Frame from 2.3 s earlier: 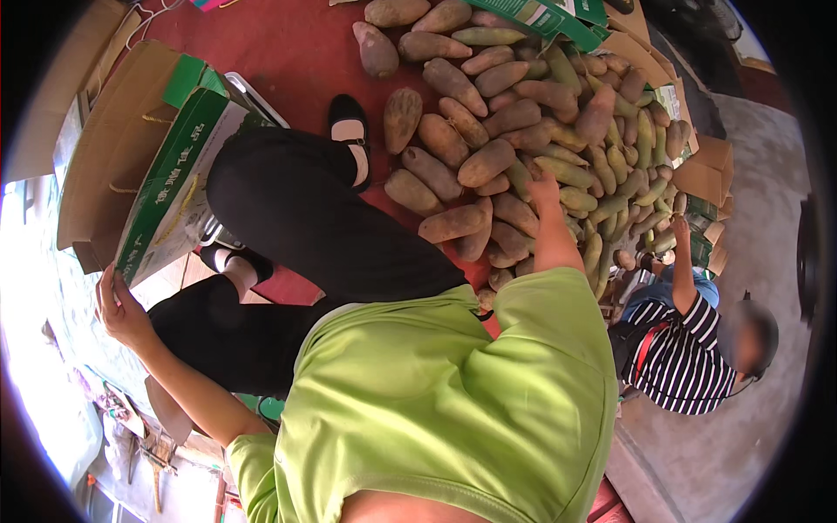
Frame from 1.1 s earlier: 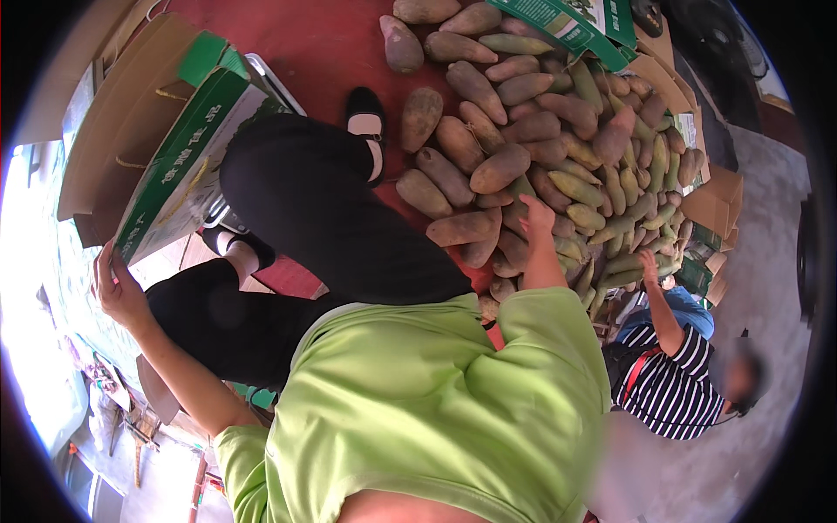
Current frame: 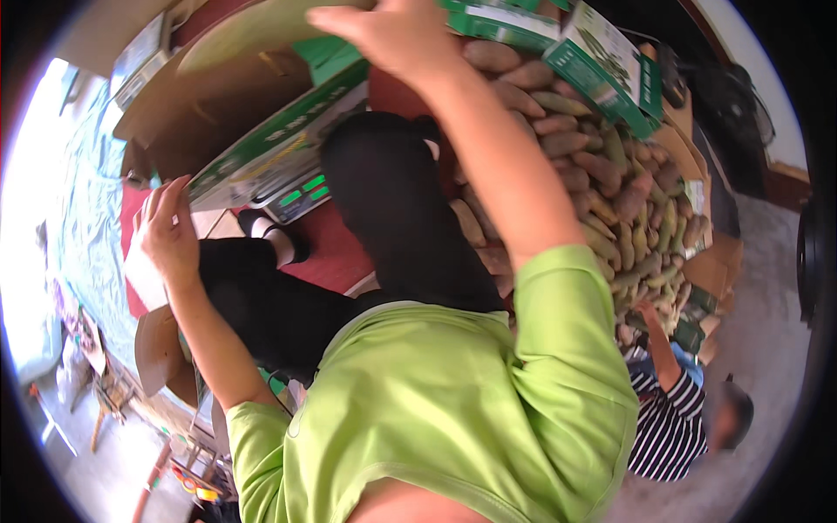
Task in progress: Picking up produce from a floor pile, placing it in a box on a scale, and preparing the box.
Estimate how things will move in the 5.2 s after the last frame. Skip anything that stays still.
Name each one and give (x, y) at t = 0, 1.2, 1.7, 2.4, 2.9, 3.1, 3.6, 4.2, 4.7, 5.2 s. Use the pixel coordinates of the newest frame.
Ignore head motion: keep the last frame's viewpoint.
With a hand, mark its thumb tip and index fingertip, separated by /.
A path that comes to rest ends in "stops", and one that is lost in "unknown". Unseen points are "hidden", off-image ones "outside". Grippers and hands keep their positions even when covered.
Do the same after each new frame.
yellow-green radish: (598, 242) (595, 238) (597, 229) (581, 162) (302, 43) hidden hidden hidden hidden hidden
left hand: (181, 193)/(184, 179) (164, 196)/(162, 186) (171, 190)/(173, 177) (182, 185)/(184, 177) (184, 183)/(185, 174) (184, 182)/(185, 172) (175, 190)/(176, 178) (159, 195)/(157, 185) (156, 193)/(154, 184) (162, 191)/(161, 180)
right hand: (334, 6)/outside (571, 239)/(574, 224) (582, 230)/(584, 223) (612, 162)/(616, 153) outside (399, 27)/(392, 20) (538, 194)/(539, 190) (571, 275)/(582, 271) (569, 273)/(589, 276) (564, 267)/(585, 267)

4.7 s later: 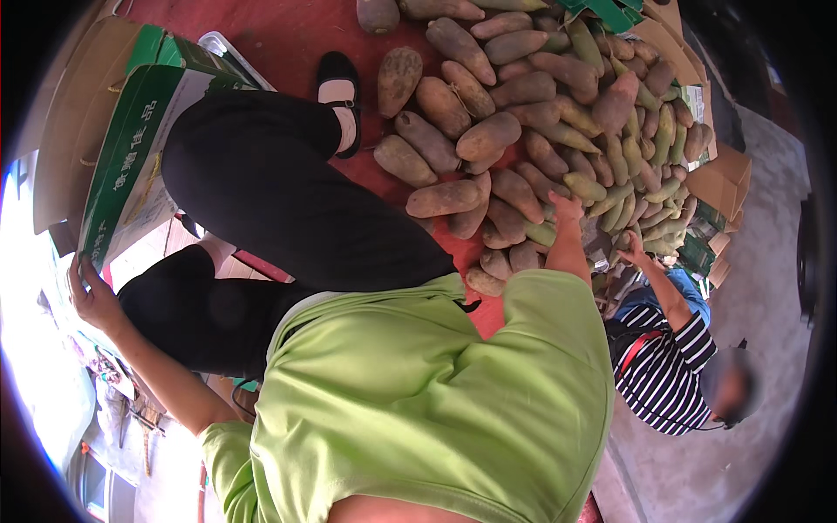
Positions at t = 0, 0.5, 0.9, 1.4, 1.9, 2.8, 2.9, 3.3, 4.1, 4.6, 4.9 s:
green and white cardboard gift box: (124, 141) (127, 137) (125, 149) (128, 147) (125, 138) (130, 133) (129, 133) (130, 143) (129, 158) (133, 162) (125, 161)
long reddish-brown radish: (540, 183) (538, 187) (517, 180) outside hidden hidden hidden hidden hidden hidden hidden
plump brown radish: (507, 221) (507, 221) (507, 221) hidden hidden hidden hidden (487, 183) (515, 170) (465, 128) (465, 145)
right hand: (550, 193)/(576, 194) (543, 189)/(569, 186) (547, 173)/(572, 165) outside (264, 9)/outside (467, 167)/(492, 161) (465, 161)/(494, 161) (465, 154)/(501, 161) (529, 160)/(529, 164) (483, 128)/(484, 122) (478, 142)/(479, 136)

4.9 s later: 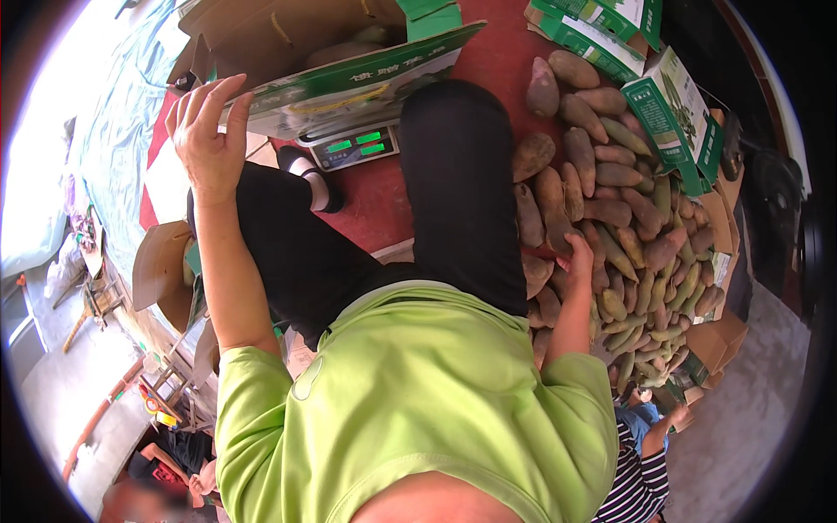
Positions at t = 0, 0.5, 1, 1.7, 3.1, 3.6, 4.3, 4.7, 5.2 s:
green and white cardboard gift box: hidden hidden hidden hidden (217, 362) (255, 343) (265, 349) (289, 377) (251, 391)
plump brown radish: (558, 233) (553, 237) (553, 229) (564, 212) hidden hidden hidden hidden hidden
left hand: (246, 93)/(243, 79) (239, 92)/(236, 85) (238, 90)/(235, 86) (181, 105)/(191, 97) (231, 235)/(222, 228) (312, 277)/(313, 276) (320, 320)/(319, 319) (384, 374)/(384, 374) (242, 325)/(231, 311)
right hand: (569, 235)/(567, 231) (562, 237)/(561, 235) (562, 230)/(561, 228) (570, 217)/(570, 216) (511, 38)/(508, 30) (503, 50)/(498, 44) (487, 70)/(487, 81) (503, 100)/(503, 103) (496, 92)/(495, 89)

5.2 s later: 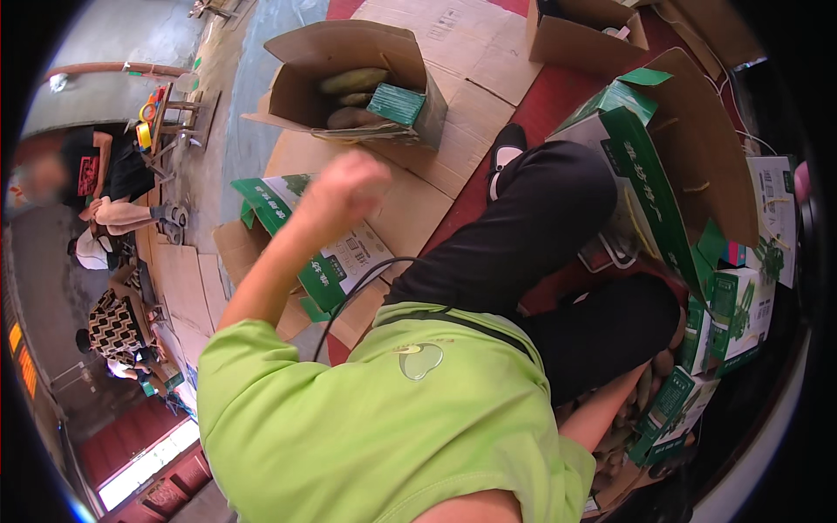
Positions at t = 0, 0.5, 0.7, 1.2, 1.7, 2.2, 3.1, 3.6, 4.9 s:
green and white cardboard gift box: (660, 177) (660, 177) (660, 177) (660, 177) (664, 175) (648, 170) (648, 143) (458, 56) hidden
green and white cardboard gift box: (351, 89) (348, 95) (339, 119) (328, 189) (374, 83) stops
left hand: (368, 207)/(379, 188) (301, 148)/(306, 151) (303, 180)/(309, 180) (249, 210)/(254, 209) (501, 70)/(506, 68) (592, 70)/(587, 79) (544, 36)/(559, 51) (326, 1)/(351, 20) (659, 253)/(678, 247)
right hand: (647, 296)/(646, 291) (633, 312)/(636, 304) (639, 316)/(643, 307) (672, 316)/(674, 308) (697, 278)/(692, 266) (693, 277)/(692, 264) (720, 231)/(710, 225) (568, 86)/(567, 84) (683, 317)/(681, 313)

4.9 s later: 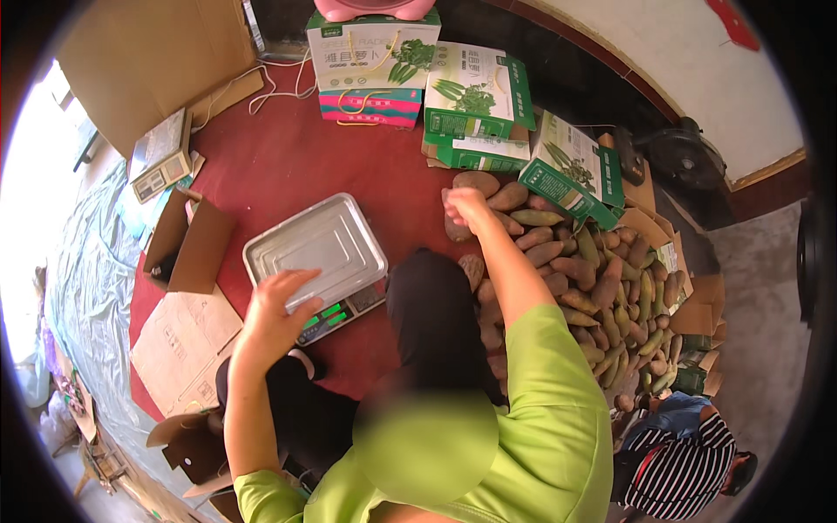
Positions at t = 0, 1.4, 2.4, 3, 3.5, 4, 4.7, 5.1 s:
green and white radish-print carton: (476, 89) (492, 101) (307, 131) (274, 239) (289, 240) (294, 242) (290, 243) (284, 241)
plump brown radish: hidden hidden hidden hidden (525, 295) (525, 295) (501, 286) (438, 187)
left hand: (311, 305)/(312, 276) (335, 312)/(332, 291) (225, 268)/(168, 244) (239, 311)/(234, 308) (239, 300)/(237, 292) (231, 299)/(228, 290) (240, 297)/(240, 288) (237, 297)/(236, 289)
right hand: (446, 196)/(443, 195) (534, 108)/(548, 110) (448, 143)/(449, 70) (380, 201)/(375, 169) (458, 262)/(458, 249) (513, 329)/(522, 324) (477, 286)/(497, 269) (407, 194)/(442, 148)

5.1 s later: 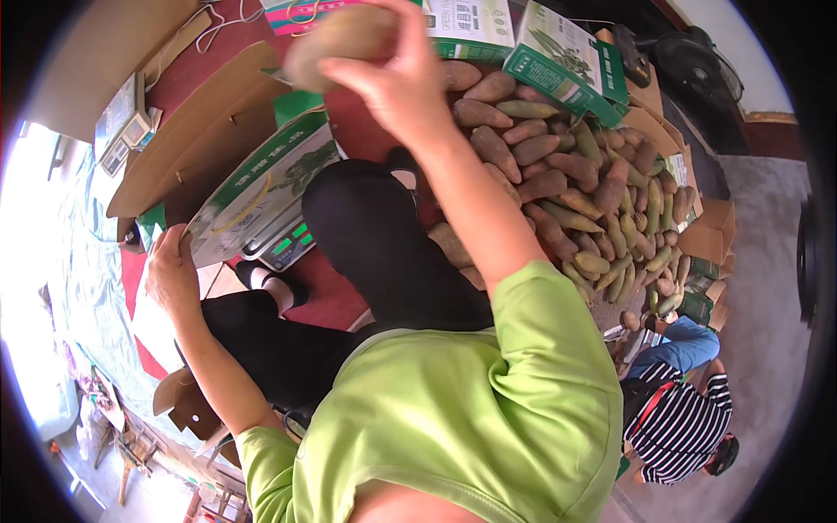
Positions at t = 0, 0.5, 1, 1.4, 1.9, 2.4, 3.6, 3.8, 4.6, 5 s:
green and white radish-print carton: (229, 163) (235, 161) (242, 159) (244, 166) (237, 169) (235, 161) (244, 162) (244, 163) (227, 181) (228, 168)
curved reddish-brown radish: (575, 169) (575, 169) (575, 169) (573, 161) (568, 157) (519, 140) hidden hidden hidden hidden
left hand: (183, 236)/(183, 227) (183, 237)/(180, 229) (177, 239)/(173, 232) (172, 245)/(168, 238) (172, 242)/(168, 236) (182, 241)/(184, 231) (176, 241)/(172, 233) (170, 244)/(165, 234) (156, 254)/(152, 246) (162, 254)/(157, 246)
right hand: (331, 74)/(372, 14) (313, 96)/(310, 83) (554, 157)/(575, 142) (574, 173)/(600, 163) (564, 177)/(585, 162) (544, 155)/(561, 149) (500, 121)/(499, 115) (553, 187)/(554, 185) (574, 216)/(571, 226) (569, 208)/(573, 217)

